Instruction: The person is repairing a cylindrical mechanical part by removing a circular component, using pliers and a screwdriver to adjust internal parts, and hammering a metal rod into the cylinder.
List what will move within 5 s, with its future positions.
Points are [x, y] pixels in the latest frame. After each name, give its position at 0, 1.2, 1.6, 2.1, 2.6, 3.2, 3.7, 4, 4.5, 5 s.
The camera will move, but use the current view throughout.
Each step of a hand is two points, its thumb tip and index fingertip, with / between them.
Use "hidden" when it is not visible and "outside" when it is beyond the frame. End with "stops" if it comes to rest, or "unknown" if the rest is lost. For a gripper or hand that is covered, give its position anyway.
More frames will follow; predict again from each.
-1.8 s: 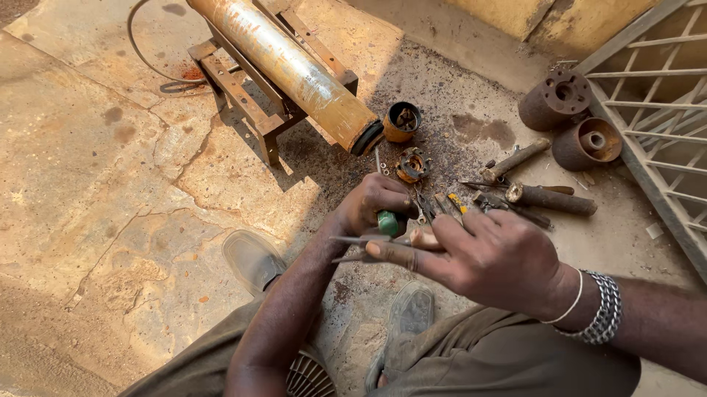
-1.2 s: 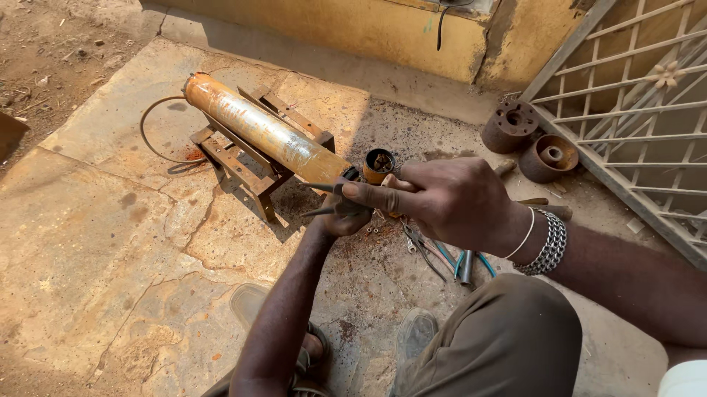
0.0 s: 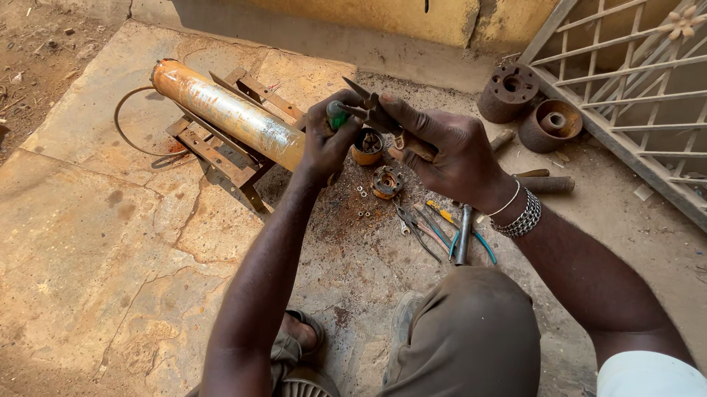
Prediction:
green-handled screwdriver: [338, 117] [385, 133] [380, 133] [384, 136] [345, 139] [387, 181] [387, 195] stops
long-nose pliers with pale pink handles: [387, 119] [406, 124] [408, 125] [473, 66] [414, 110] [399, 192] [393, 203] [390, 201] [391, 201] [392, 207]
left hand: [360, 118]/[365, 108] [393, 138]/[399, 134] [385, 141]/[403, 136] [389, 145]/[404, 144] [364, 119]/[369, 115] [324, 178]/[325, 183] [322, 166]/[326, 172] [310, 175]/[326, 164] [317, 171]/[327, 173] [312, 178]/[330, 165]
right hand: [397, 155]/[392, 98] [413, 151]/[408, 99] [419, 135]/[408, 83] [426, 104]/[443, 50] [397, 127]/[399, 106] [387, 202]/[394, 190] [383, 213]/[394, 204] [380, 213]/[390, 205] stops

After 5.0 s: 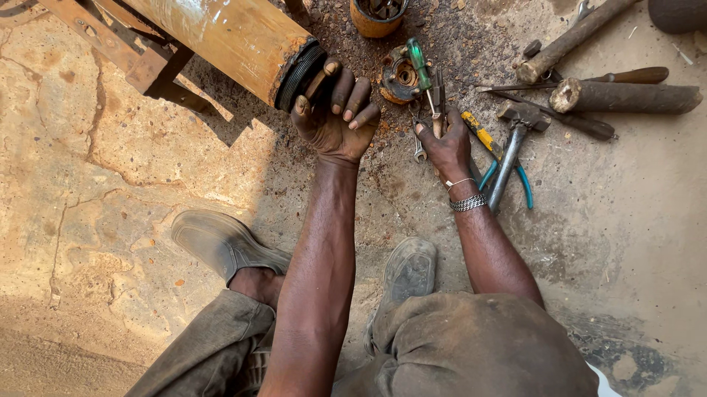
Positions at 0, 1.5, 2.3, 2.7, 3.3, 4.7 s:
green-handled screwdriver: [428, 95] [533, 76] [506, 71] [486, 73] [455, 71] [506, 83]
long-nose pliers with pale pink handles: [439, 110] hidden [505, 176] outside outside [569, 139]
left hand: [298, 100]/[333, 64] [653, 88]/[677, 44] [631, 43]/[615, 19] [609, 37]/[575, 34] [559, 22]/[529, 28] [640, 43]/[602, 31]
right hand: [416, 128]/[434, 113] [454, 133]/[455, 120] [513, 128]/[507, 106] [641, 93]/[706, 9] [692, 0]/outside [516, 137]/[539, 85]

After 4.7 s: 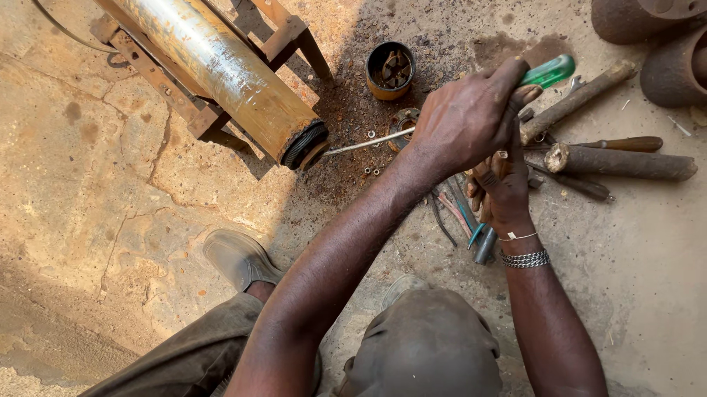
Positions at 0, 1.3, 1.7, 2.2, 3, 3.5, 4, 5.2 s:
green-handled screwdriver: [447, 119] [430, 119] [424, 121] [408, 158] [442, 130] [429, 149] [436, 131] [448, 125]
long-nose pliers with pale pink handles: [497, 163] [500, 139] stops
combination pliers with one pink and one bare handle: [446, 215] [571, 78] [623, 32] [642, 45] [567, 103] [586, 118] [568, 130] [459, 143]
left hand: [533, 94]/[514, 86] [507, 94]/[485, 93] [502, 95]/[482, 96] [474, 138]/[461, 139] [521, 111]/[502, 105] [516, 142]/[498, 134] [518, 117]/[496, 112] [419, 123]/[409, 83]
right hand: [476, 167]/[498, 129] [540, 116]/[559, 38] [569, 87]/[608, 30] [575, 91]/[623, 38] [539, 140]/[583, 78] [555, 146]/[590, 86] [527, 168]/[552, 129] [446, 166]/[461, 120]

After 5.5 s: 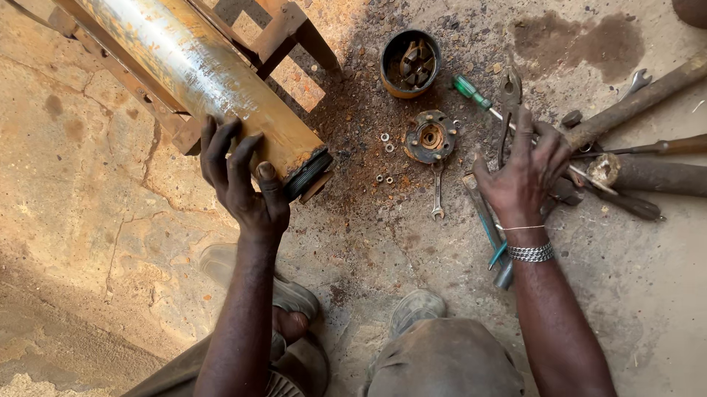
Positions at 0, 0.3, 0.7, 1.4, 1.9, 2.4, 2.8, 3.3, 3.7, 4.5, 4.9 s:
green-handled screwdriver: [510, 125] [530, 62] stops
combination pliers with one pink and one bare handle: [508, 116] [457, 108] stops
rusty yellow metal cylinder: [188, 61] [185, 49] [185, 56] outside outside [99, 13] outside [114, 13] [87, 16] outside outside
left hand: [261, 158]/[259, 136] [282, 152]/[290, 129] [285, 140]/[291, 120] [330, 135]/[313, 85] [323, 126]/[311, 77] [305, 133]/[287, 94] [310, 134]/[294, 95] [310, 124]/[292, 99] [309, 129]/[305, 90] [324, 121]/[305, 100] [317, 108]/[299, 89]
right hand: [477, 158]/[519, 105] [335, 200]/[354, 153] [320, 181]/[349, 150] [334, 172]/[358, 136] [337, 157]/[361, 134] [316, 169]/[332, 159] [315, 171]/[337, 148] [359, 155]/[345, 157] [329, 180]/[351, 156] [528, 213]/[542, 172] [396, 122]/[402, 93]

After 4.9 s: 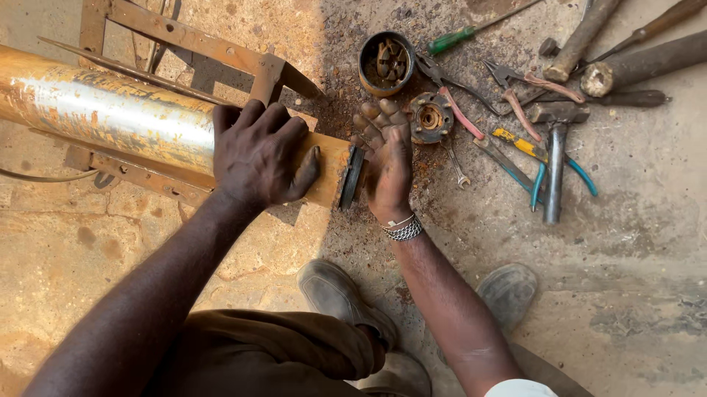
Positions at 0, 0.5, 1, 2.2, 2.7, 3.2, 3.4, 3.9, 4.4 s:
green-handled screwdriver: [492, 22] [492, 22] [492, 22] [448, 336] [454, 334] [399, 311] [386, 311] [419, 238] [512, 230]
rusty yellow metal cylinder: [144, 124] [130, 124] [148, 98] [204, 112] [221, 89] [224, 71] [233, 70] [231, 52] [281, 25]
left hand: [314, 160]/[290, 147] [311, 169]/[286, 142] [341, 180]/[336, 105] [379, 209]/[391, 125] [391, 202]/[414, 117] [384, 181]/[423, 103] [388, 173]/[429, 98] [397, 141]/[448, 54] [442, 110]/[479, 36]
right hand: [396, 143]/[388, 110] [345, 206]/[355, 166] [480, 67]/[500, 39] [458, 393]/[453, 332] [452, 392]/[456, 329] [381, 347]/[375, 303] [361, 342]/[362, 307] [407, 248]/[401, 223] [504, 263]/[507, 253]

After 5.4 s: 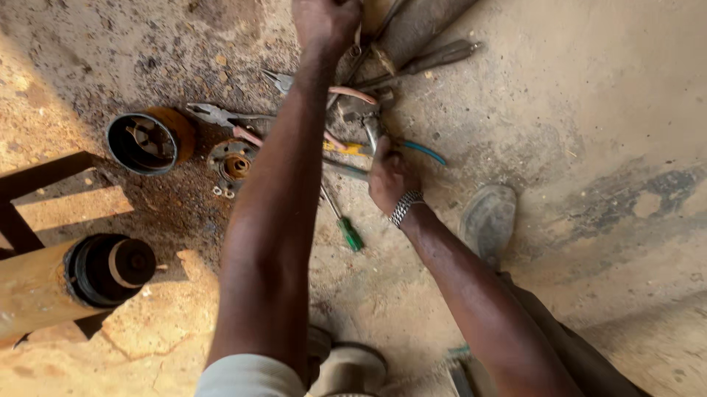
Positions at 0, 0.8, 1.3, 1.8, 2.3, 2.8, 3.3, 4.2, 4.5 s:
green-handled screwdriver: [333, 205] [333, 205] [333, 205] [333, 205] [333, 205] [333, 205] [333, 205] [169, 393] outside
rusty yellow metal cylinder: [39, 289] [39, 289] [39, 289] [39, 289] [39, 289] [39, 289] [92, 347] [98, 369] [98, 369]
metal-handled hammer: [374, 135] [564, 376] [566, 390] outside [450, 373] [437, 335] [378, 213] [264, 247] [264, 247]
slim brown rod: [349, 50] outside [276, 310] [254, 299] [257, 306] [319, 335] [71, 335] outside outside
left hand: outside outside/[419, 375] [300, 280]/[303, 279] [295, 271]/[293, 267] [288, 286]/[289, 280] [342, 327]/[346, 321] [143, 348]/[127, 342] [80, 326]/[63, 331] [78, 325]/[60, 331]
right hand: [380, 173]/[390, 140] [552, 377]/[549, 371] [549, 378]/[538, 370] outside/[447, 385] [475, 377]/[472, 353] [421, 351]/[427, 341] [395, 236]/[402, 204] outside/[239, 384] outside

